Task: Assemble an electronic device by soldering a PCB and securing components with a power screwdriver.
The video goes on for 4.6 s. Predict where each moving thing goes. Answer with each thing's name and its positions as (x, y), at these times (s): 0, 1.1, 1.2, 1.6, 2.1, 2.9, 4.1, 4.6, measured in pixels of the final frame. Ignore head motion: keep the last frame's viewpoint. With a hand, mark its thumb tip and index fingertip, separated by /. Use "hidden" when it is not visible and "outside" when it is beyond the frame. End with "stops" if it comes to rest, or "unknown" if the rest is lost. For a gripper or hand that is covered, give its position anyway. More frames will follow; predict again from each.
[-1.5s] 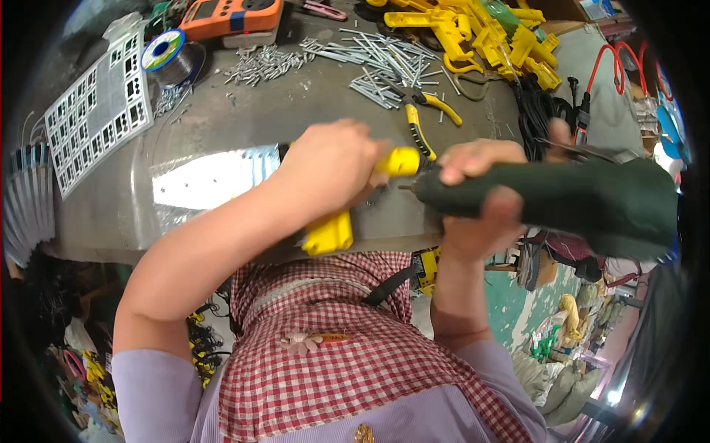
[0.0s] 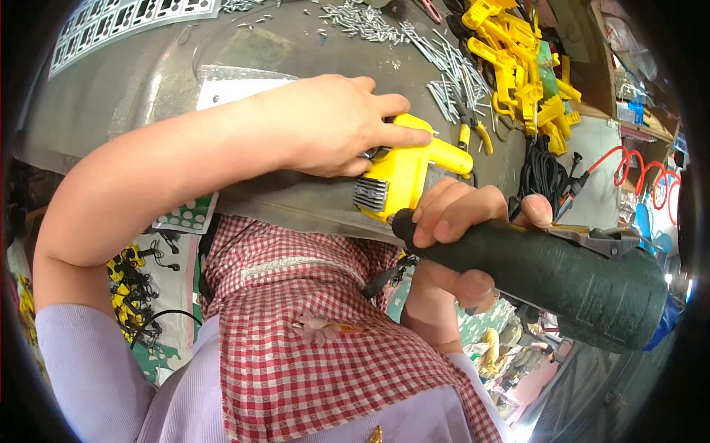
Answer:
yellow electric hot knife with wrapped blade: (388, 161) (375, 190) (374, 194) (373, 191) (376, 184) (377, 183) (365, 184) (363, 183)
dark green electric screwdriver: (538, 271) (570, 177) (566, 170) (566, 189) (484, 204) (470, 205) (473, 229) (465, 228)
left hand: (359, 160)/(423, 139) (341, 200)/(392, 187) (341, 199)/(388, 189) (327, 209)/(391, 180) (326, 212)/(371, 111) (334, 219)/(366, 95) (321, 209)/(356, 129) (329, 208)/(348, 128)
right hand: (481, 289)/(538, 196) (511, 221)/(549, 97) (504, 211)/(545, 94) (583, 229)/(585, 141) (530, 206)/(518, 185) (519, 204)/(507, 180) (523, 229)/(512, 197) (514, 231)/(506, 203)

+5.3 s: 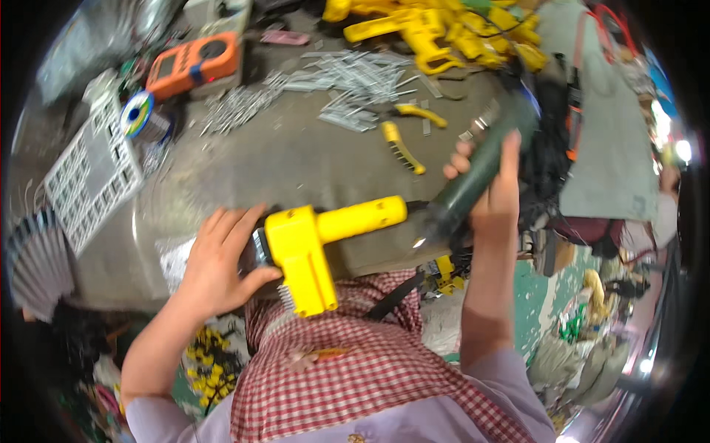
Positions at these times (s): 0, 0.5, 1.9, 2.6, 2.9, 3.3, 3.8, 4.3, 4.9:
dark green electric screwdriver: (479, 172) (473, 99) stops
orange pneumatic screwdriver: (574, 124) (574, 124) (457, 188) (444, 180) (436, 181) (437, 181) (464, 207) (442, 220) (446, 215)
left hand: (274, 275)/(261, 207) (269, 277)/(248, 213) (268, 258)/(258, 210) (273, 264)/(269, 214) (278, 260)/(272, 207) (283, 262)/(279, 210) (276, 271)/(274, 208) (272, 267)/(264, 205) (285, 260)/(285, 201)
right hand: (507, 135)/(472, 128) (577, 144)/(579, 139) (498, 161)/(477, 147) (489, 150)/(469, 139) (466, 147)/(447, 147) (471, 150)/(454, 151) (504, 181)/(492, 161) (486, 201)/(472, 180) (482, 189)/(468, 178)

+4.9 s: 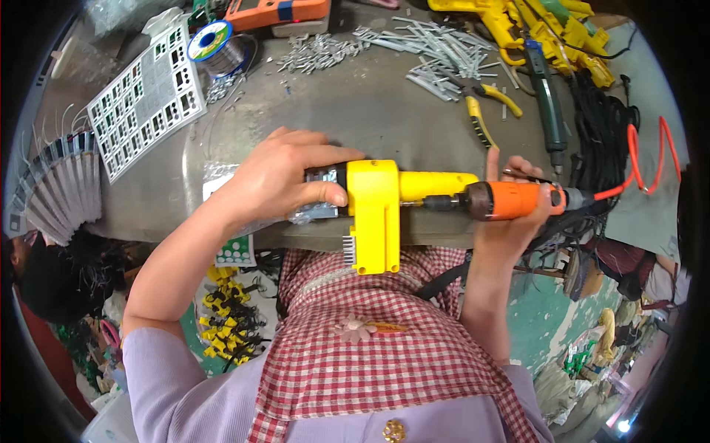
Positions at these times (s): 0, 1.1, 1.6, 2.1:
yellow electric hot knife with wrapped blade: (373, 194) (372, 182) (380, 180) (380, 176)
orange pneumatic screwdriver: (513, 200) (556, 106) stops
yellow-handled pliers: (480, 100) (480, 100) (515, 123) (417, 208)
left hand: (348, 210)/(356, 152) (308, 217)/(317, 134) (308, 209)/(291, 150) (317, 197)/(304, 145)
right hand: (547, 184)/(535, 171) (466, 144)/(485, 105) (505, 144)/(519, 101) (456, 212)/(436, 177)

